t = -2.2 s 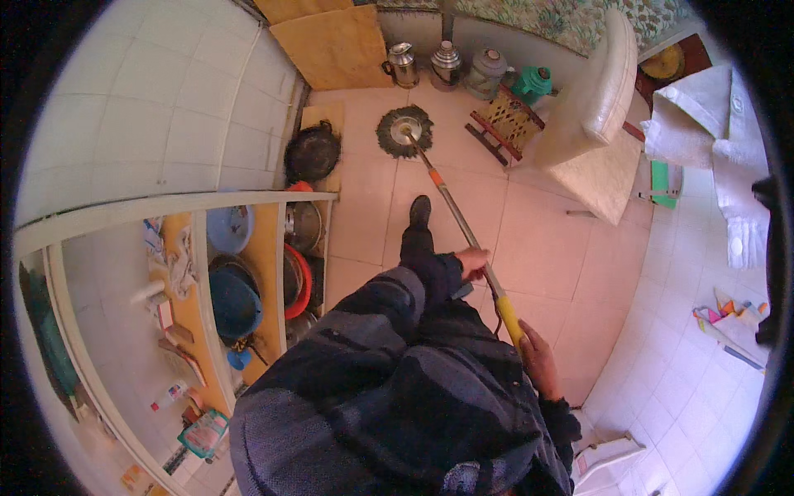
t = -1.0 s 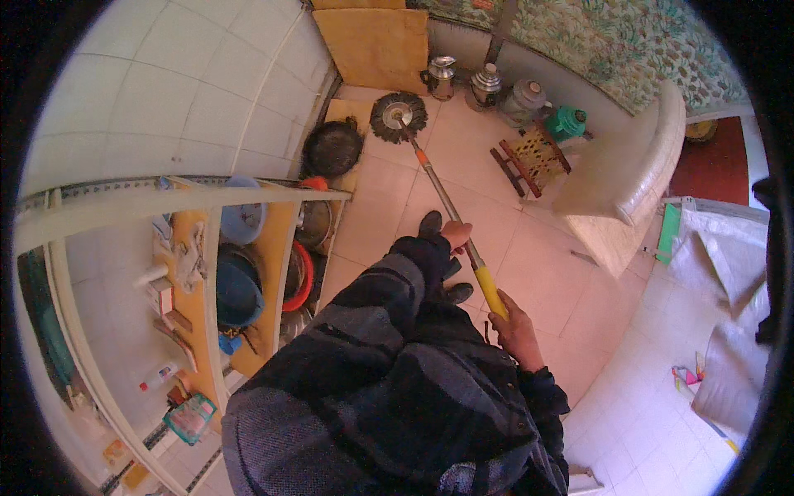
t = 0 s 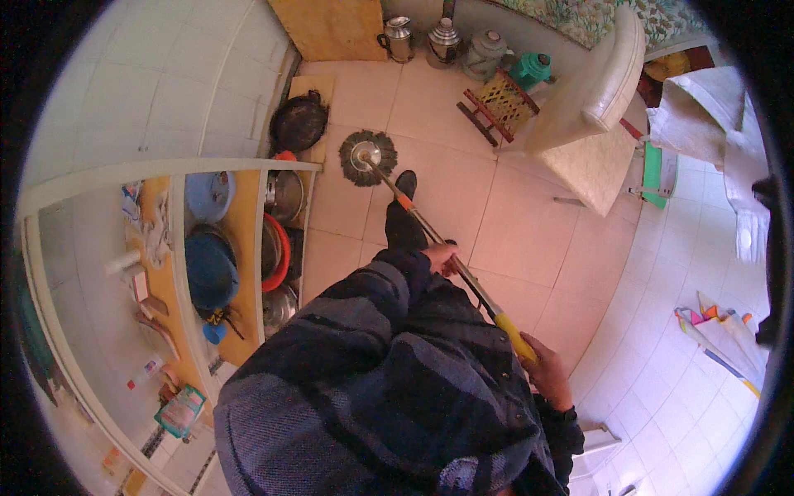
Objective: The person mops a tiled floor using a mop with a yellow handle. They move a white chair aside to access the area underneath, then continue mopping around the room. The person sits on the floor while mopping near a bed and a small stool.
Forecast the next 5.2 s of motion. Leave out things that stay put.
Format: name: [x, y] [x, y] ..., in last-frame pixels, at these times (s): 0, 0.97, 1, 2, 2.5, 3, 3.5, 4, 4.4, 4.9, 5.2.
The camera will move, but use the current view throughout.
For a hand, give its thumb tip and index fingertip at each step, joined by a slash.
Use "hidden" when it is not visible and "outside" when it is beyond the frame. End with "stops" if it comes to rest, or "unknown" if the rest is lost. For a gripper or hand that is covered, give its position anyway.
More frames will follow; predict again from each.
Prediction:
mop with yellow handle: [429, 231] [440, 231] [441, 232] [459, 153] [466, 208] [480, 260] [470, 209] [470, 176] [473, 234] [480, 228] [441, 178]
left hand: [461, 251]/[457, 262] [460, 250]/[458, 262] [462, 254]/[460, 266] [473, 185]/[471, 195] [481, 245]/[473, 259] [492, 307]/[479, 321] [478, 252]/[473, 262] [480, 205]/[473, 220] [492, 268]/[480, 277] [493, 270]/[501, 256] [474, 216]/[471, 209]
right hand: [522, 360]/[524, 337] [525, 356]/[528, 333] [526, 361]/[529, 338] [502, 271]/[505, 258] [499, 341]/[506, 322] [512, 408]/[516, 391] [499, 354]/[503, 338] [496, 311]/[501, 296] [517, 381]/[523, 359] [570, 364]/[577, 345] [555, 295]/[555, 264]

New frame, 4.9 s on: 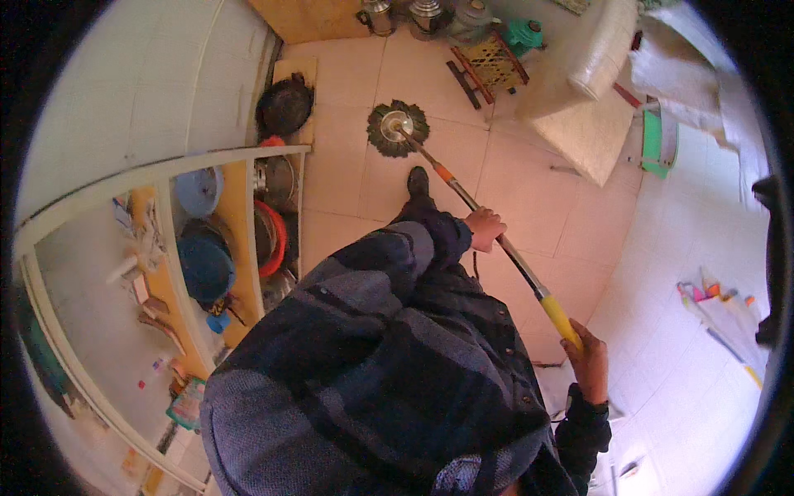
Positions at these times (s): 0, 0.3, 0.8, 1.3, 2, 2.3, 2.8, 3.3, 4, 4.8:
mop with yellow handle: [470, 202] [426, 153] [401, 157] [442, 188] [386, 188] [373, 197] [356, 237] [346, 272] [372, 242] [494, 144]
left hand: [487, 244]/[495, 230] [464, 190]/[461, 183] [453, 179]/[448, 173] [494, 199]/[485, 193] [438, 178]/[441, 178] [433, 188]/[435, 188] [407, 217]/[408, 215] [382, 249]/[379, 251] [423, 222]/[419, 216] [554, 159]/[549, 153]
right hand: [565, 343]/[572, 322] [546, 273]/[546, 240] [545, 242]/[529, 211] [587, 226]/[576, 204] [526, 219]/[508, 190] [524, 221]/[499, 191] [482, 225]/[452, 207] [432, 240]/[405, 237] [481, 207]/[455, 192] [662, 213]/[655, 180]

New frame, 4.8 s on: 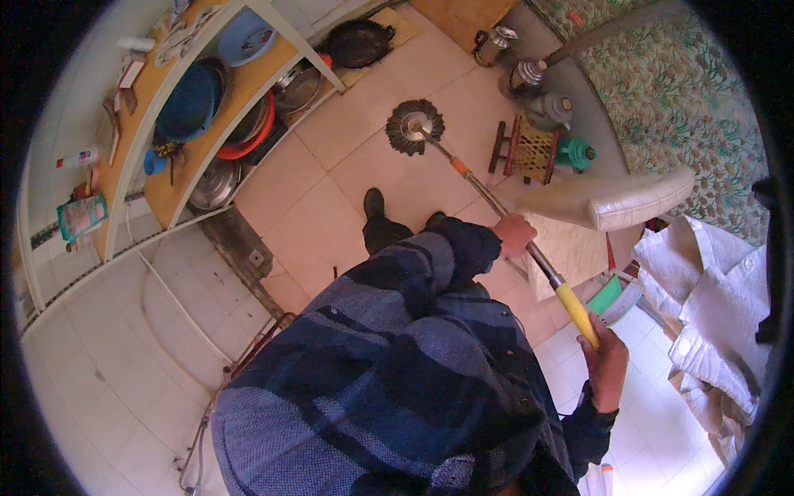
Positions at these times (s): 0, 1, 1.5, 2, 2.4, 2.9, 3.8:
mop with yellow handle: [490, 200] [326, 211] [306, 186] [319, 171] [295, 139] [278, 119] [263, 119]
white padded chair: [586, 221] [586, 221] [588, 215] [588, 226] [551, 259] [497, 277] [436, 158]
left hand: [523, 247]/[522, 240] [361, 225]/[351, 219] [319, 194]/[311, 188] [336, 180]/[328, 176] [308, 147]/[302, 147] [291, 123]/[284, 126] [275, 125]/[270, 130]
right hand: [583, 342]/[595, 315] [456, 222]/[459, 210] [634, 195]/[649, 212] [629, 212]/[642, 223] [550, 307]/[584, 305] [477, 339]/[519, 331] [392, 124]/[427, 142]

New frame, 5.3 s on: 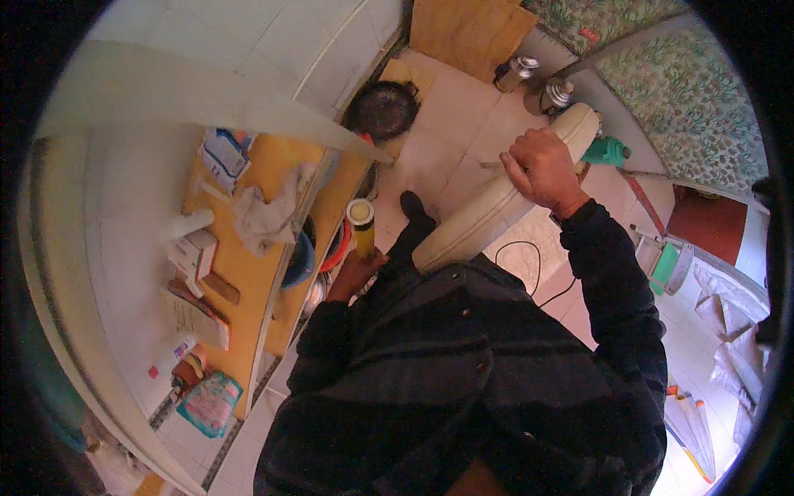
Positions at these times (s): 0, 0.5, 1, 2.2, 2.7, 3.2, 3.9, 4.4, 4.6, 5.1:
mop with yellow handle: [365, 252] [351, 247] [329, 246] [385, 251] [384, 213] [397, 198] [396, 214] stops
white padded chair: [509, 208] [479, 163] [473, 109] [458, 100] [446, 74] [444, 64] [456, 66] [450, 66] stops
left hand: [385, 259]/[379, 261] [373, 260]/[368, 260] [358, 254]/[355, 256] [410, 254]/[395, 241] [414, 214]/[400, 200] [424, 194]/[413, 189] [427, 192]/[413, 189] stops
right hand: [504, 159]/[519, 164] [457, 101]/[475, 105] [452, 19]/[471, 29] [396, 67]/[404, 66] [427, 22]/[429, 21] outside outside outside stops

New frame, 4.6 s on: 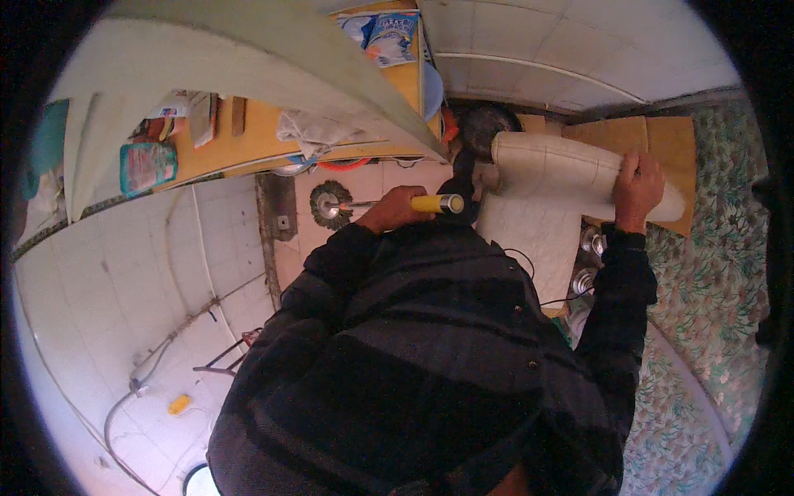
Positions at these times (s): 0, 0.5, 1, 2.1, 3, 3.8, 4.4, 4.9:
mop with yellow handle: [391, 205] [389, 207] [386, 207] [323, 207] [344, 205] [337, 211] [328, 209] [326, 215]
white padded chair: [550, 193] [550, 193] [548, 195] [561, 191] [575, 189] [558, 191] [561, 187] [549, 192]
left hand: [431, 220]/[425, 207] [430, 222]/[425, 208] [421, 222]/[417, 209] [244, 181]/[239, 177] [250, 172]/[245, 167] [266, 165]/[262, 161] [262, 169]/[259, 164] [263, 175]/[260, 170]
right hand: [633, 151]/[635, 153] [631, 154]/[635, 156] [633, 156]/[635, 158] [630, 164]/[631, 170] [632, 167]/[630, 168] stops

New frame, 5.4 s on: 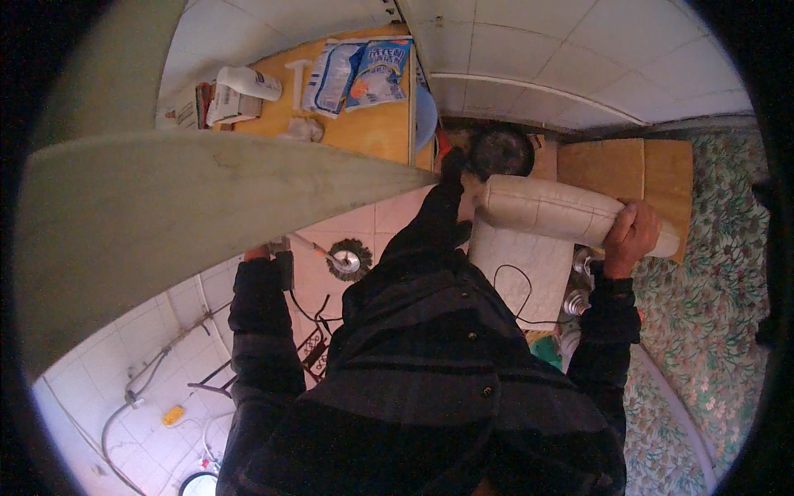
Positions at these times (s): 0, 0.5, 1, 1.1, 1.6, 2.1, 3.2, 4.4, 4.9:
mop with yellow handle: [298, 238] [288, 229] [302, 209] stops
white padded chair: [540, 231] [550, 231] [550, 231] [550, 232] [560, 228] [556, 238] [561, 200] [565, 153] [571, 156]
left hand: [256, 196]/[252, 190] [253, 200]/[249, 194] [278, 229]/[272, 220] [341, 242]/[338, 230] [493, 232]/[494, 177] [479, 250]/[480, 208] [475, 205]/[456, 155] [506, 71]/[457, 54] [504, 67]/[460, 59]
right hand: [629, 206]/[629, 205] [627, 203]/[626, 207] [626, 207]/[627, 205] [627, 208]/[628, 202] [682, 234]/[679, 230] [684, 255]/[668, 236] [701, 207]/[696, 194] [605, 253]/[596, 255] [465, 352]/[467, 352]

